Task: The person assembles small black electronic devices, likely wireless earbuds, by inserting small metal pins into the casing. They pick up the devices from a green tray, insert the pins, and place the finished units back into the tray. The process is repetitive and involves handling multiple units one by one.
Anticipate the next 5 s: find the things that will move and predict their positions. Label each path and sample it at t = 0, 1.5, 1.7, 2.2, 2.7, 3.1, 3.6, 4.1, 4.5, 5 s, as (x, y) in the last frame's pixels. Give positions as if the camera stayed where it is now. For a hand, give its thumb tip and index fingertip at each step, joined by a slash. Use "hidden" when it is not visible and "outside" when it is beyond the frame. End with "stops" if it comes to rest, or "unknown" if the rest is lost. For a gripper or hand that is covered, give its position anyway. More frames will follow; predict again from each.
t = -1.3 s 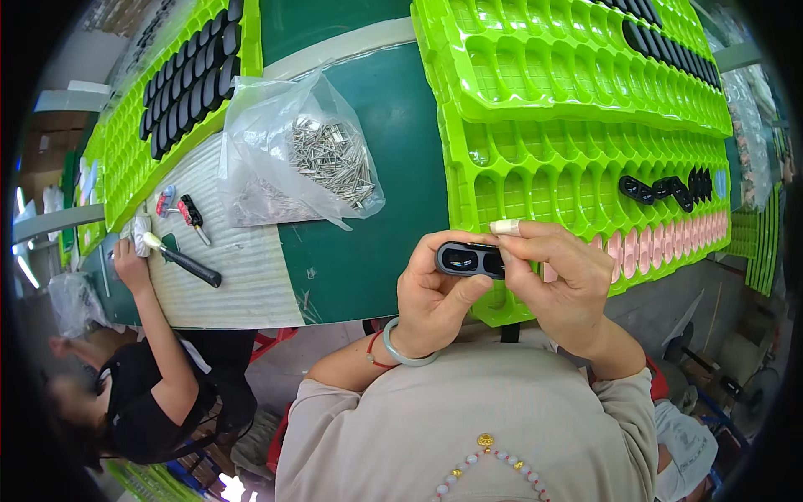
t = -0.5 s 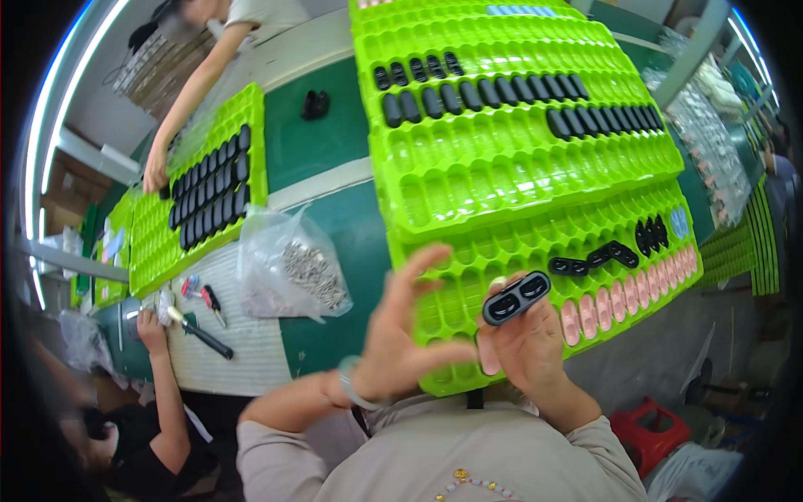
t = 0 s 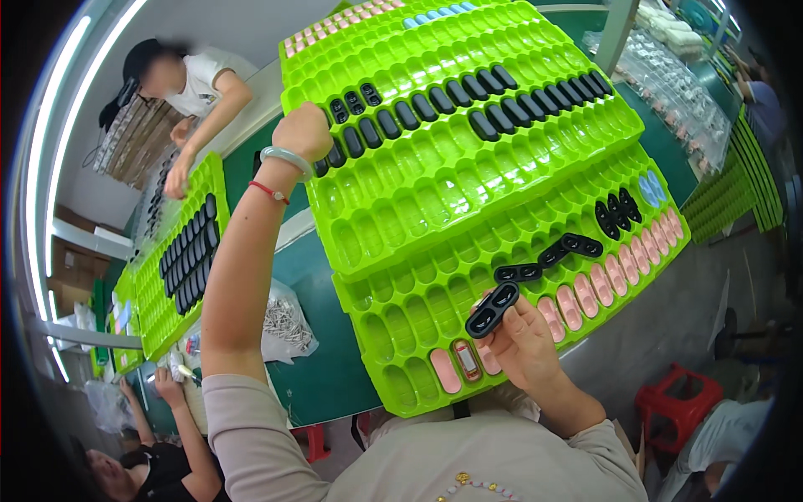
black earbud case lid: (492, 310) (430, 328) (430, 312) (438, 274) (383, 341) (378, 345) (391, 345) (383, 341) (376, 339) (379, 345)
black earbud case body shell: hidden (355, 279) (187, 141) (304, 229) (353, 344) (361, 346) (371, 350) (358, 348) (352, 348) (359, 354)
left hand: (327, 136)/(319, 121) (358, 301)/(356, 278) (179, 128)/(182, 128) (290, 230)/(306, 197) (339, 341)/(361, 317) (350, 342)/(365, 322) (369, 348)/(384, 334) (353, 352)/(367, 331) (341, 344)/(362, 327) (337, 351)/(366, 333)
right hand: (511, 311)/(490, 295) (433, 321)/(420, 307) (432, 304)/(416, 295) (443, 266)/(426, 254) (381, 336)/(383, 331) (374, 342)/(385, 340) (386, 346)/(393, 339) (382, 346)/(383, 334) (373, 340)/(373, 330) (381, 335)/(375, 335)

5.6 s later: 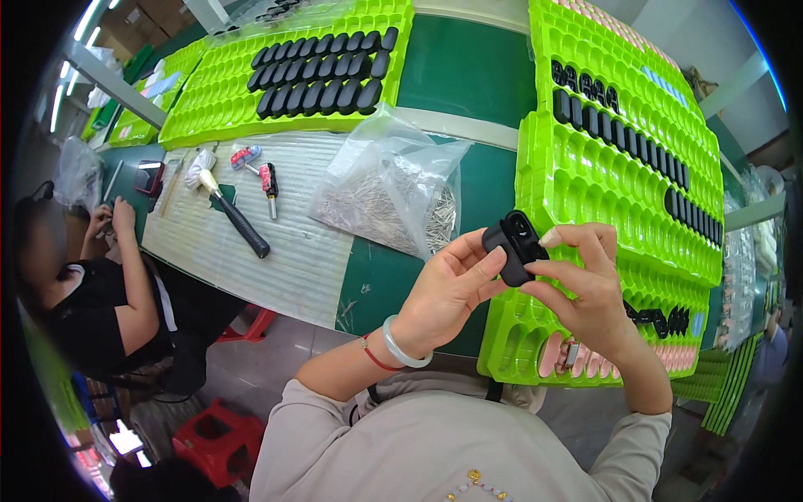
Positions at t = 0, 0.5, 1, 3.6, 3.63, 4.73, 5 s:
black earbud case lid: (523, 237) (437, 45) (439, 40) (454, 52) (454, 52) hidden hidden
black earbud case body shell: (504, 255) (430, 56) (436, 49) (442, 58) (442, 58) hidden hidden
black earbud case lid: (630, 311) hidden hidden (570, 319) (563, 316) (480, 314) (481, 311)
left hand: (498, 251)/(508, 234) (426, 227)/(431, 221) (459, 214)/(458, 214) (569, 351)/(579, 330) (564, 348)/(573, 328) (472, 319)/(487, 287) (468, 310)/(486, 286)
right hand: (533, 291)/(539, 270) (466, 67)/(473, 58) (469, 53)/(473, 46) (594, 335)/(588, 327) (589, 331)/(583, 325) (515, 330)/(515, 331) (515, 327)/(517, 328)

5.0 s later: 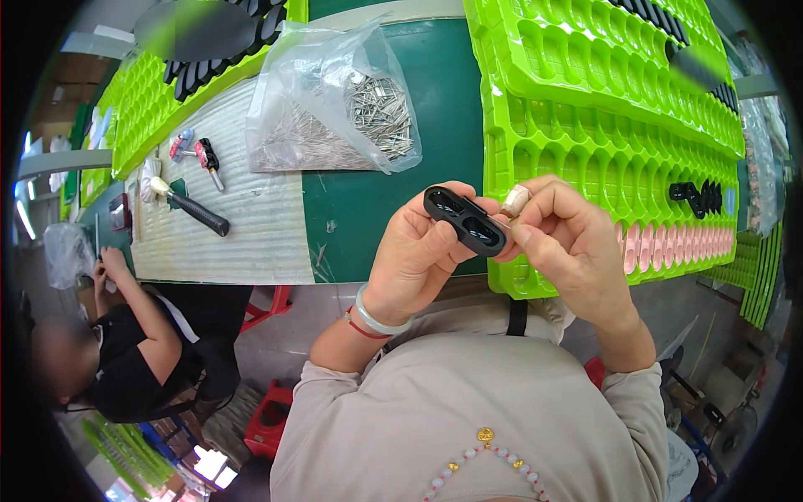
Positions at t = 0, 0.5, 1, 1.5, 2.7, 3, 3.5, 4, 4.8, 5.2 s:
black earbud case lid: (464, 221) (460, 230) (461, 233) (488, 240) (511, 252) (514, 253) (513, 256) (486, 327) (487, 314) (492, 291)
small metal pin: (503, 225) (498, 230) (498, 245) (509, 240) (527, 248) (530, 249) (530, 251) (505, 327) hidden hidden
left hand: (444, 224)/(466, 185) (464, 250)/(461, 196) (457, 236)/(469, 200) (482, 231)/(495, 201) (512, 267)/(518, 218) (514, 268)/(520, 219) (514, 271)/(520, 224) (485, 346)/(502, 298) (485, 335)/(495, 286) (492, 315)/(492, 264)
right hand: (517, 233)/(520, 234) (510, 239)/(520, 237) (512, 253)/(511, 234) (528, 262)/(520, 242) (536, 257)/(537, 242) (538, 256)/(539, 245) (538, 257)/(538, 247) (518, 332)/(516, 321) (517, 321)/(514, 304) (522, 291)/(521, 278)

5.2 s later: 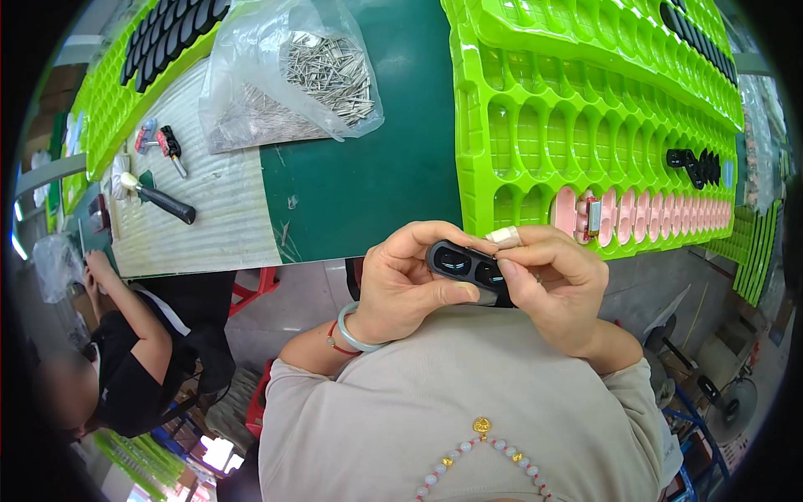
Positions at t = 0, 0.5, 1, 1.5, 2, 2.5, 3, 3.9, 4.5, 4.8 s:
black earbud case lid: (469, 266) (470, 259) (542, 211) (644, 171) (674, 198) (577, 218) (532, 217) (544, 218) (548, 212) (554, 218)
black earbud case body shell: hidden hidden hidden hidden (690, 20) (540, 207) (492, 207) (520, 217) (523, 210) (528, 215)
left hand: (470, 293)/(468, 236) (473, 286)/(465, 231) (544, 277)/(516, 165) (660, 3)/outside (676, 13)/(695, 20) (545, 211)/(531, 119) (489, 219)/(492, 165) (535, 229)/(527, 187) (536, 224)/(537, 182) (540, 225)/(535, 183)
right hand: (504, 266)/(502, 251) (505, 261)/(506, 242) (581, 227)/(558, 169) (666, 185)/(649, 151) (685, 213)/(670, 172) (591, 231)/(568, 191) (538, 236)/(525, 197) (538, 240)/(542, 208) (544, 234)/(550, 205) (551, 237)/(558, 209)

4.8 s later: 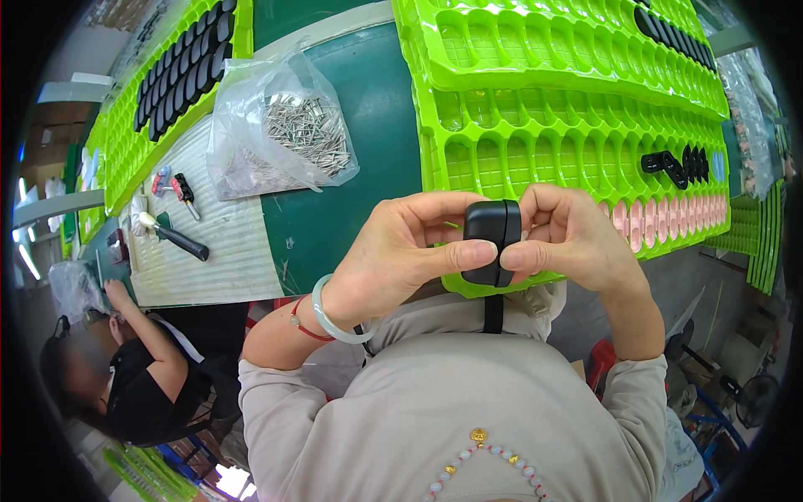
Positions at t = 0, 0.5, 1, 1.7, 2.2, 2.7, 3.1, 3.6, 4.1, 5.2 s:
black earbud case lid: (511, 242) (508, 242) (502, 246) (499, 251) (508, 253) (514, 255) (510, 271) (513, 269) (494, 275) (496, 253)
black earbud case body shell: (483, 242) (480, 242) (472, 245) (469, 251) (470, 253) (467, 277) (468, 290) (467, 287) (465, 278) (461, 257)
left hand: (491, 250)/(492, 211) (486, 246)/(489, 207) (472, 248)/(485, 216) (471, 256)/(481, 214) (468, 254)/(478, 220) (472, 296)/(490, 231) (473, 304)/(492, 252) (470, 298)/(485, 241) (464, 296)/(473, 242) (462, 255)/(480, 223)
right hand: (506, 259)/(517, 233) (502, 257)/(514, 236) (500, 264)/(512, 238) (497, 273)/(519, 247) (509, 270)/(521, 245) (517, 262)/(524, 245) (514, 277)/(518, 259) (512, 278)/(519, 257) (495, 294)/(505, 267) (503, 265)/(497, 245)

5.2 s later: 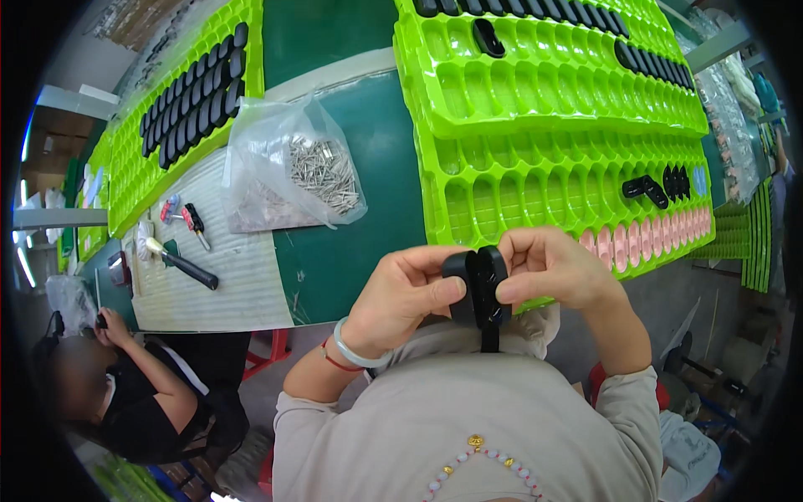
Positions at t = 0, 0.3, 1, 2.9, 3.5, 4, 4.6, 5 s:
black earbud case lid: (491, 284) (481, 253) outside hidden hidden hidden hidden hidden
black earbud case body shell: (460, 289) (451, 264) (315, 10) hidden hidden hidden hidden hidden
black earbud case lid: (655, 192) (655, 192) hidden (662, 197) (522, 332) (435, 356) (432, 363) (443, 362)
small metal pin: hidden hidden hidden hidden (551, 326) (460, 354) stops
left hand: (462, 286)/(475, 258) (440, 255)/(457, 231) (326, 196)/(325, 183) (645, 199)/(661, 179) (517, 356)/(527, 319) (432, 375)/(447, 346) (437, 387)/(444, 357) (448, 387)/(449, 357)
right hand: (498, 293)/(492, 277) (498, 259)/(495, 232) (335, 12)/(336, 4) (656, 266)/(648, 267) (565, 332)/(562, 334) (468, 351)/(471, 359) (469, 366)/(475, 364) (471, 359)/(473, 350)

